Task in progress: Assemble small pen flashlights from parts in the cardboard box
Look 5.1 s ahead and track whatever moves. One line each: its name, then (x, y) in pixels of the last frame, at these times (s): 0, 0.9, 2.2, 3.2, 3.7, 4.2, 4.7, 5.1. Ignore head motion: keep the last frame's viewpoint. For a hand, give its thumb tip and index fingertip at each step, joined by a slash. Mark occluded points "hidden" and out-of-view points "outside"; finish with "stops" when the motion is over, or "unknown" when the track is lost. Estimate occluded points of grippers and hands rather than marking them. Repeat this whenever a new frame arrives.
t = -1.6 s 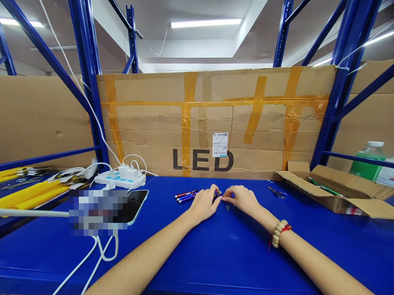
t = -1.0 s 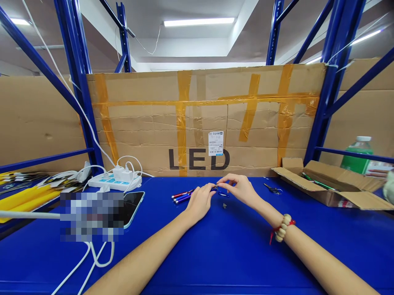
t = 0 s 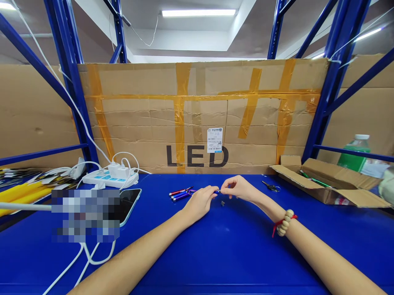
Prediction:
right hand: (219, 191)/(222, 194) (216, 189)/(220, 200) (217, 186)/(218, 185) stops

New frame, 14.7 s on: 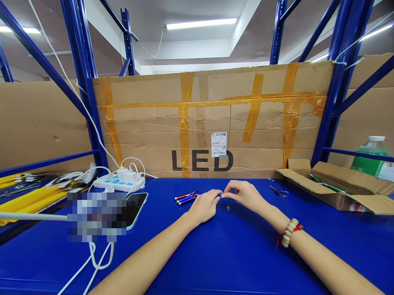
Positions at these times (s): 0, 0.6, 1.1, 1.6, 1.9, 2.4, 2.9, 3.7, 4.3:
left hand: (219, 197)/(224, 194) (219, 197)/(224, 195) (220, 200)/(226, 198) (220, 203)/(223, 205) (219, 201)/(222, 204) (219, 200)/(225, 203) (217, 195)/(222, 197) (216, 196)/(220, 197) (217, 196)/(219, 198)
right hand: (222, 193)/(227, 195) (222, 193)/(226, 195) (223, 199)/(228, 199) (223, 203)/(228, 205) (220, 198)/(225, 208) (219, 194)/(226, 207) (219, 192)/(225, 201) (222, 194)/(222, 192) (221, 194)/(222, 194)

